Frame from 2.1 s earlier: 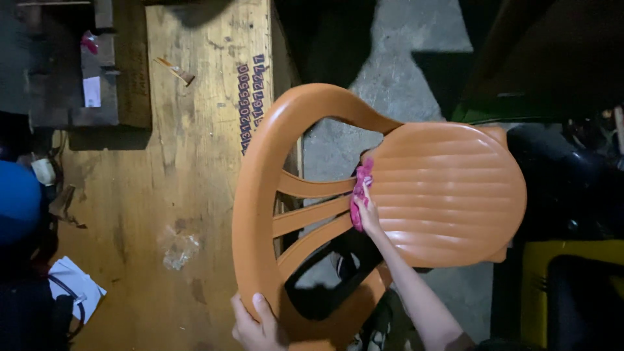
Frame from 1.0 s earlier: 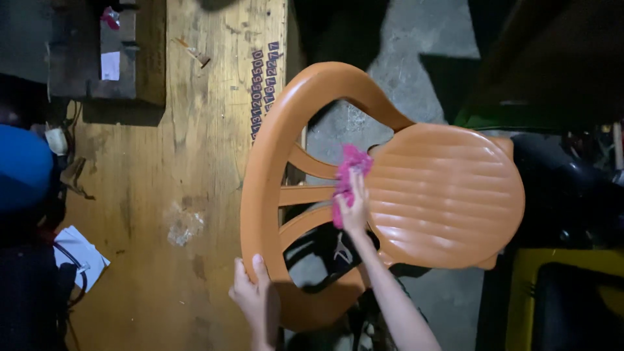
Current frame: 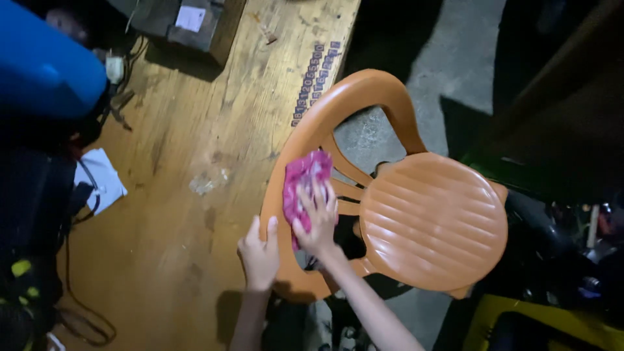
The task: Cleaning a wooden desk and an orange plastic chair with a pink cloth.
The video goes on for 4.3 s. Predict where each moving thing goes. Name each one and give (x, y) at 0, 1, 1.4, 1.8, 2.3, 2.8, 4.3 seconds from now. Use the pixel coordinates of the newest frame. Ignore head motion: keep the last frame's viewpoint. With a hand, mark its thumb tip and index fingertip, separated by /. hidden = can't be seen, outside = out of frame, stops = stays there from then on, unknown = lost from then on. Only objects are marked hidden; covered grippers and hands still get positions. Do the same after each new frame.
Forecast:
pink checked cloth: (306, 187) (292, 125) (367, 95) (330, 69) (383, 112) (398, 136) (283, 289)
orange plastic chair: (378, 203) (367, 220) (366, 207) (374, 186) (368, 181) (370, 181) (383, 242)
left hand: (273, 220)/(260, 218) (258, 229)/(251, 236) (259, 224)/(253, 235) (263, 212)/(254, 218) (257, 220)/(249, 225) (262, 214)/(259, 219) (271, 252)/(260, 240)
right hand: (292, 219)/(298, 187) (274, 156)/(276, 123) (367, 78)/(380, 68) (315, 88)/(328, 59) (357, 124)/(386, 110) (387, 143)/(417, 128) (291, 319)/(286, 294)

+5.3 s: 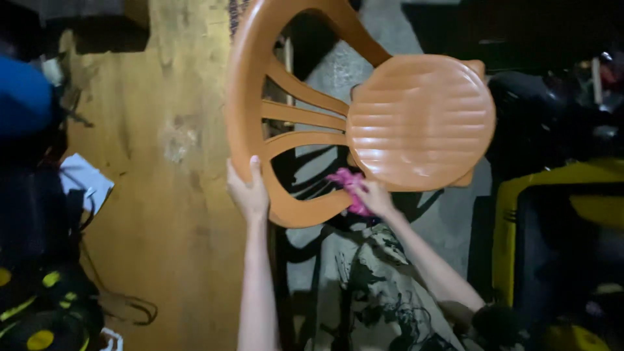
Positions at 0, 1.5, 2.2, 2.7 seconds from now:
pink checked cloth: (352, 190) (288, 113) (350, 128) (387, 114)
orange plastic chair: (359, 119) (363, 104) (350, 98) (352, 96)
left hand: (255, 158)/(230, 157) (260, 161)/(254, 159) stops
right hand: (354, 188)/(354, 186) (293, 142)/(284, 110) (348, 129)/(348, 125) (391, 121)/(392, 100)

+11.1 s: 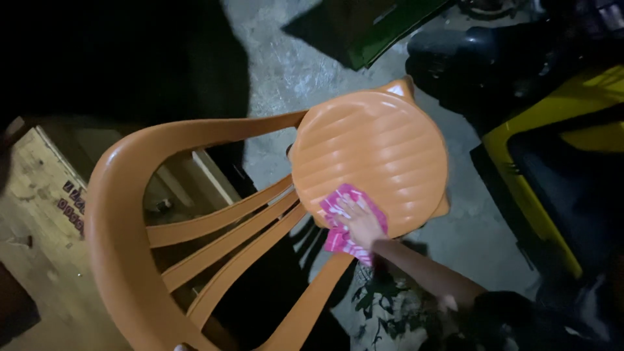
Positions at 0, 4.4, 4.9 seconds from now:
pink checked cloth: (352, 220) (392, 127) (385, 175)
right hand: (352, 227)/(337, 214) (392, 131)/(401, 96) (384, 186)/(380, 155)

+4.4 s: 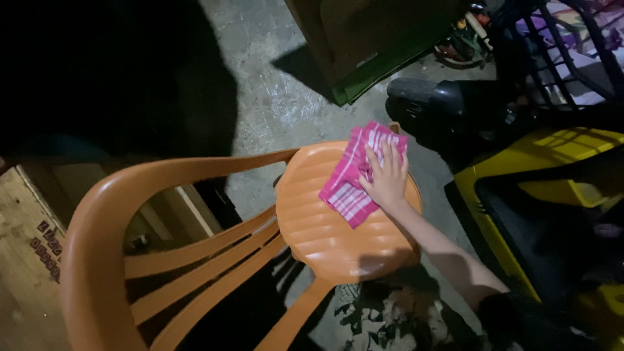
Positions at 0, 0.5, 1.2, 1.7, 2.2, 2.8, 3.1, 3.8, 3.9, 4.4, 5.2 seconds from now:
pink checked cloth: (361, 174) (355, 218) (370, 220) (307, 197) (312, 254) (295, 291) (137, 329) (38, 325) (43, 277) (23, 323) (60, 261)
orange plastic chair: hidden hidden (263, 233) (261, 238) (258, 241) (233, 265) (219, 293) (200, 311) stops
right hand: (361, 177)/(368, 146) (354, 229)/(350, 199) (371, 217)/(355, 204) (302, 218)/(289, 175) (322, 273)/(304, 252) (298, 280)/(291, 270) (164, 328)/(139, 309) (70, 338)/(5, 326) (62, 294)/(17, 271) (32, 340)/outside (79, 280)/(17, 259)

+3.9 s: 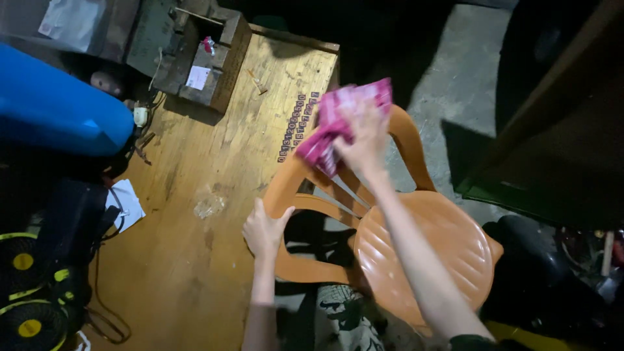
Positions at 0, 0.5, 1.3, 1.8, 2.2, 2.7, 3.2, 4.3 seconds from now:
pink checked cloth: (343, 122) (318, 134) (361, 123) (408, 152) (417, 191) (411, 184) (391, 117) (315, 175)
left hand: (292, 209)/(263, 209) (293, 209)/(263, 210) (297, 210)/(266, 209) (295, 210)/(265, 210) (295, 210)/(266, 209) (293, 212)/(264, 214) (293, 212)/(265, 213) (263, 216)/(244, 199)
right hand: (336, 138)/(342, 108) (308, 145)/(314, 120) (345, 140)/(359, 104) (405, 158)/(434, 141) (420, 187)/(442, 175) (421, 183)/(438, 164) (386, 145)/(394, 110) (322, 207)/(309, 177)

